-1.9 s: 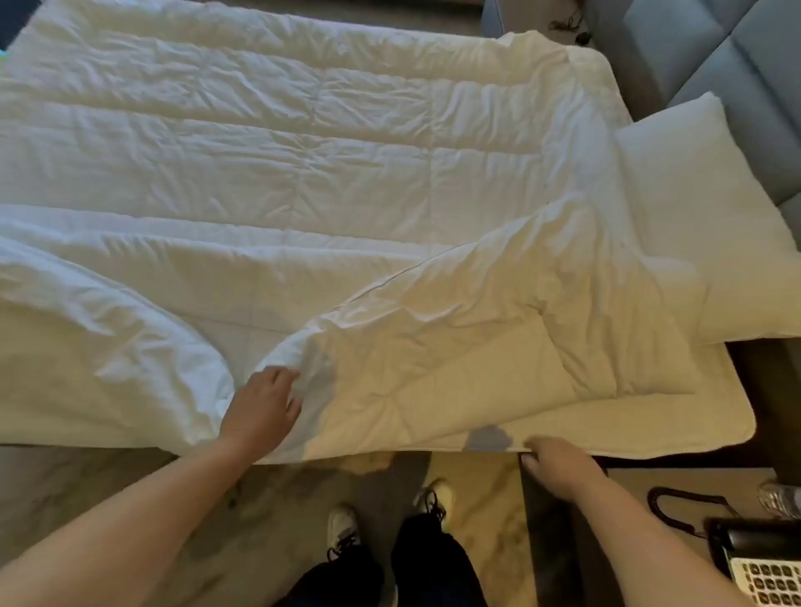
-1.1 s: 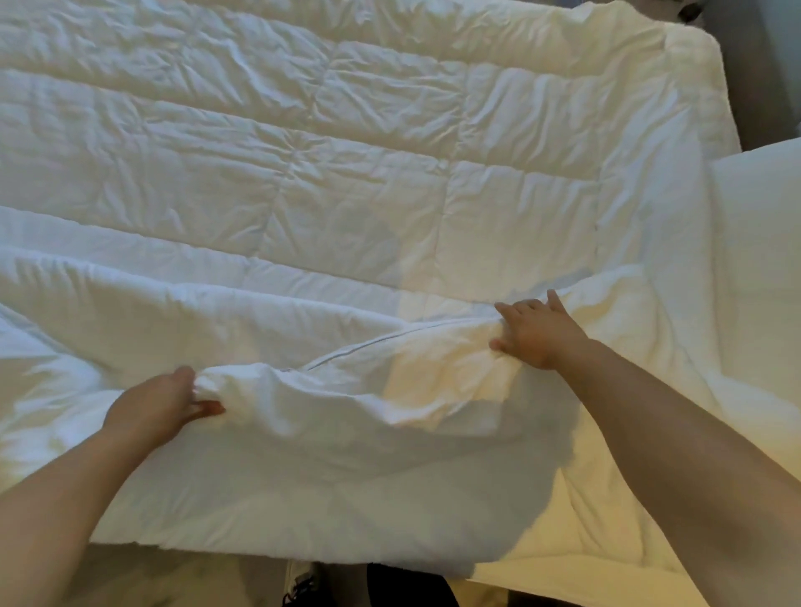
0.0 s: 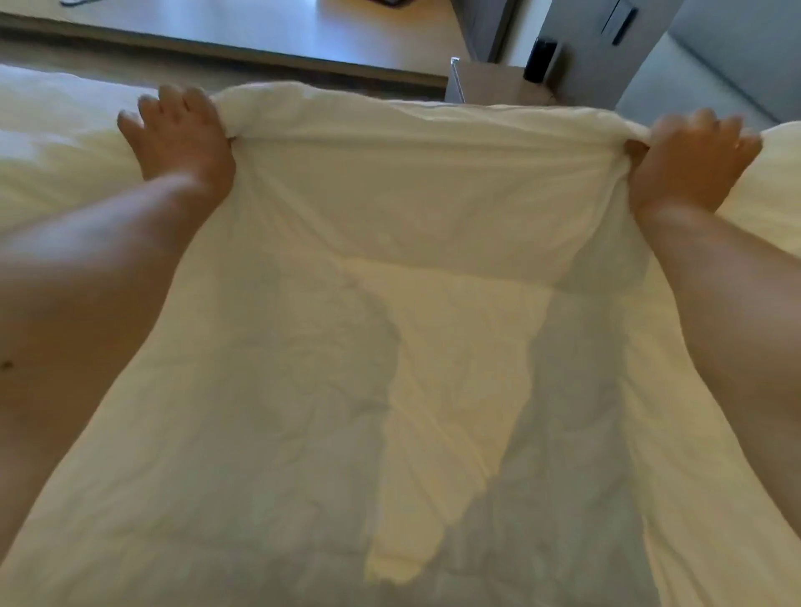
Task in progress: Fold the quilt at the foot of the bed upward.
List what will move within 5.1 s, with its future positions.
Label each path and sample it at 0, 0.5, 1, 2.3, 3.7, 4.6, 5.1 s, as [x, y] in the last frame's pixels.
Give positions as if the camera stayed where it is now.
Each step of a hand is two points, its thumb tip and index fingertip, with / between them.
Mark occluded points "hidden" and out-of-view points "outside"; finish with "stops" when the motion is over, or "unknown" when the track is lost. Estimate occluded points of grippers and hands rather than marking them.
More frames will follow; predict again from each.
white quilt: [400, 325] [387, 290] [380, 298] [262, 360] [342, 480] outside outside
left hand: [209, 137]/[183, 101] [275, 289]/[260, 274] [272, 283]/[266, 267] outside outside outside outside
right hand: [662, 139]/[676, 145] [506, 286]/[518, 294] [503, 295]/[518, 283] outside/[514, 596] outside outside outside

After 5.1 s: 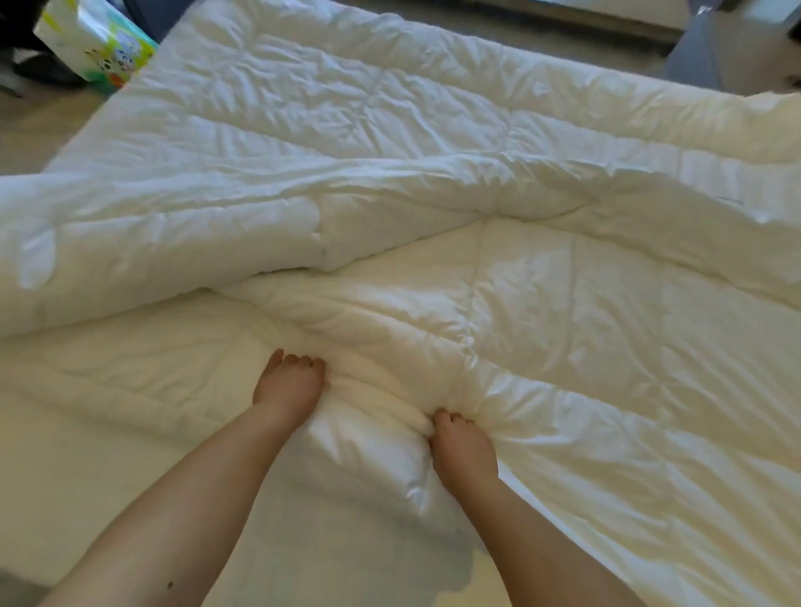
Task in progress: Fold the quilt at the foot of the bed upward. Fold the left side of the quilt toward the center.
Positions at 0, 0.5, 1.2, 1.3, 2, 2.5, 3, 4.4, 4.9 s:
white quilt: [451, 275] [445, 284] [410, 274] [404, 270] [368, 261] [231, 237] [159, 181] [145, 256] [151, 236]
left hand: [315, 375]/[312, 362] [290, 439]/[273, 453] [266, 377]/[243, 349] [274, 377]/[253, 349] [278, 373]/[264, 346] [38, 148]/[60, 157] outside outside outside
right hand: [446, 434]/[439, 419] [423, 541]/[436, 523] [374, 447]/[378, 397] [371, 447]/[376, 399] [367, 425]/[369, 369] [224, 190]/[244, 161] [225, 83]/[224, 69] [194, 149]/[212, 147] [153, 118]/[177, 77]

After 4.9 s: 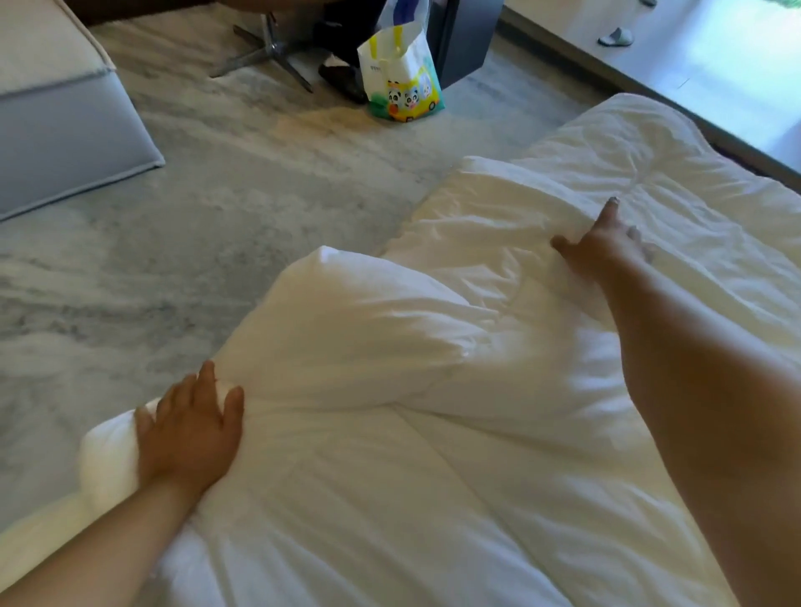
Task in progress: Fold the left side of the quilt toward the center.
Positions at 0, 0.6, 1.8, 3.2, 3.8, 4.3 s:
white quilt: [501, 400] [483, 367] [543, 421] [638, 271] [679, 265] [662, 327]
left hand: [237, 387]/[207, 369] [245, 388]/[214, 380] [322, 383]/[300, 346] [525, 277]/[525, 258] stops
right hand: [557, 240]/[613, 207] [571, 241]/[595, 219] [501, 316]/[519, 292] [689, 213]/[735, 200] outside outside

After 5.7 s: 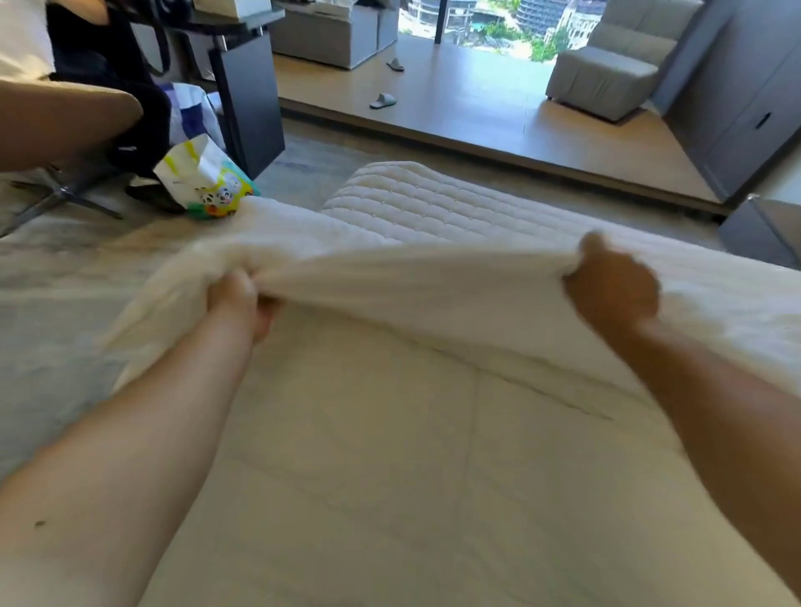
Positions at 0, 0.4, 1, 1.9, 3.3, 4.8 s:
white quilt: [451, 413] [435, 414] [421, 382] [441, 397] [659, 450] [789, 479]
left hand: [251, 271]/[255, 255] [280, 313]/[289, 310] [311, 343]/[306, 332] [360, 329]/[355, 294] [590, 432]/[558, 392] outside
right hand: [580, 265]/[587, 253] [518, 472]/[515, 448] [526, 411]/[521, 414] [528, 432]/[534, 436] outside outside

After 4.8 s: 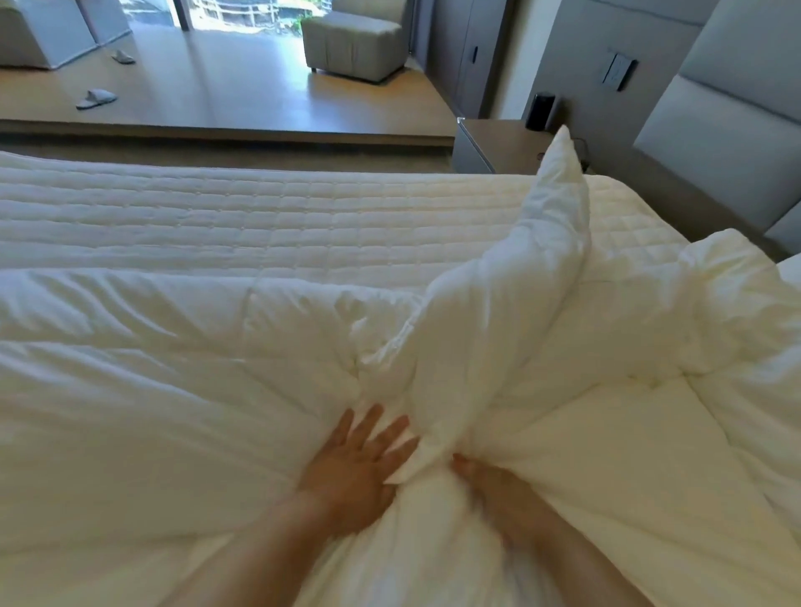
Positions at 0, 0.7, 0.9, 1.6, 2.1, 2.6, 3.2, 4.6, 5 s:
white quilt: [363, 400] [388, 415] [406, 433] [461, 470] [526, 453] [515, 413] [545, 414] [595, 485] [536, 478]
left hand: [389, 496]/[409, 442] [388, 473]/[398, 413] [385, 471]/[402, 403] [397, 421]/[405, 429] [484, 368]/[463, 327] [458, 369]/[444, 339] [477, 347]/[452, 328] [497, 388]/[465, 368] [375, 418]/[350, 395]
right hand: [453, 470]/[433, 463] [604, 390]/[618, 404] [586, 435]/[586, 453] [655, 425]/[646, 417] [666, 553]/[721, 604] [706, 316]/[742, 313] [778, 339]/[772, 346] [757, 395]/[771, 345] [700, 447]/[687, 422]

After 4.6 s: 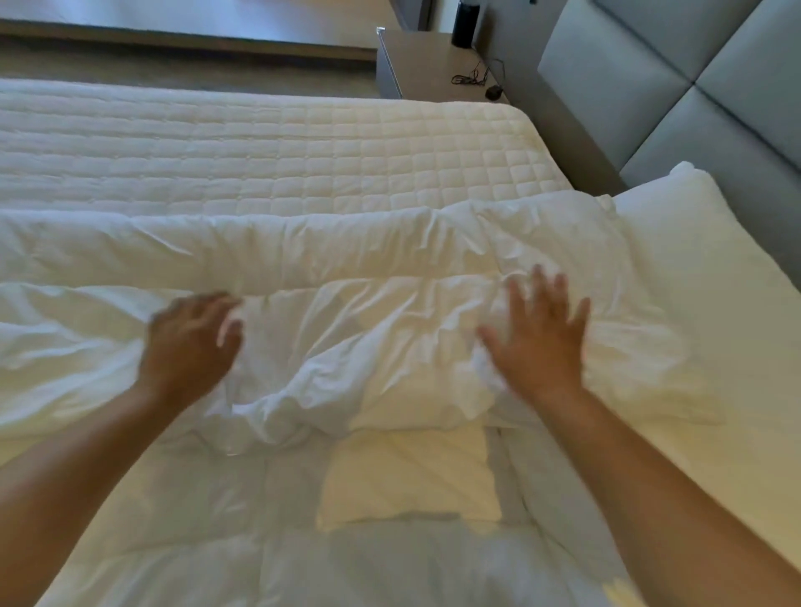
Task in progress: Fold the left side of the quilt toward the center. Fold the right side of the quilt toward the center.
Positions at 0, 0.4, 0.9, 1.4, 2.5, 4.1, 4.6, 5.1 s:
white quilt: [325, 400] [318, 398] [362, 404] [379, 400] [395, 391] [409, 308] [402, 346] [309, 387]
left hand: [246, 321]/[238, 303] [173, 350]/[159, 330] [378, 378]/[369, 343] [367, 389]/[363, 352] [554, 337]/[500, 300] [630, 239]/[624, 269] [606, 407]/[579, 356] [547, 307]/[542, 322]
right hand: [482, 324]/[510, 280] [453, 368]/[464, 348] [603, 334]/[592, 370] [723, 387]/[675, 375] [601, 404]/[604, 403] [623, 293]/[605, 300] unknown

